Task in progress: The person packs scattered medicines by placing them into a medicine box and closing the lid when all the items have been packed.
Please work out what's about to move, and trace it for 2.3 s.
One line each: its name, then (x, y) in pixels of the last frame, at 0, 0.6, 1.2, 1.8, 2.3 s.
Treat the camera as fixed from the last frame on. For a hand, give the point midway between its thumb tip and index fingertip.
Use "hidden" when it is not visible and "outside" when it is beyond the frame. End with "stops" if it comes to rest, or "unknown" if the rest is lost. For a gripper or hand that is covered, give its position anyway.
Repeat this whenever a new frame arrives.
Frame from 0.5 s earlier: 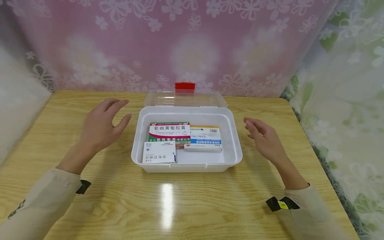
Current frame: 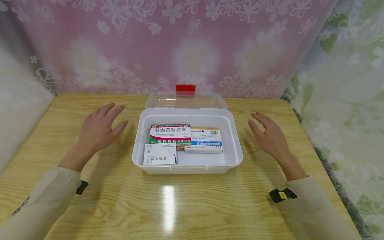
left hand: (130, 115) (134, 111) (143, 101) (152, 102) (154, 99)
right hand: (253, 118) (252, 113) (239, 103) (227, 103) (227, 101)

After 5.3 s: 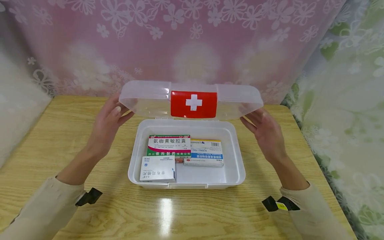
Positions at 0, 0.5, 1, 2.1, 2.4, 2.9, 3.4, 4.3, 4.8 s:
white plastic first-aid box with clear lid and red handle: (188, 139) (188, 146) (189, 150) stops
left hand: (133, 100) (134, 114) (137, 132) (141, 157) (144, 160) (173, 169) (178, 171) (176, 180) (175, 181)
right hand: (258, 109) (257, 124) (253, 139) (248, 154) (249, 154) (250, 154) (249, 154) (246, 160) (241, 161)

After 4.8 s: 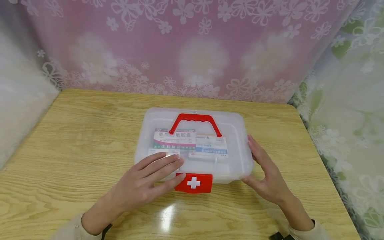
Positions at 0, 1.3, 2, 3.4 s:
white plastic first-aid box with clear lid and red handle: (194, 146) (195, 146) (196, 136) (196, 134)
left hand: (182, 176) (160, 162) (162, 149) (163, 146)
right hand: (248, 159) (243, 162) (242, 149) (242, 146)

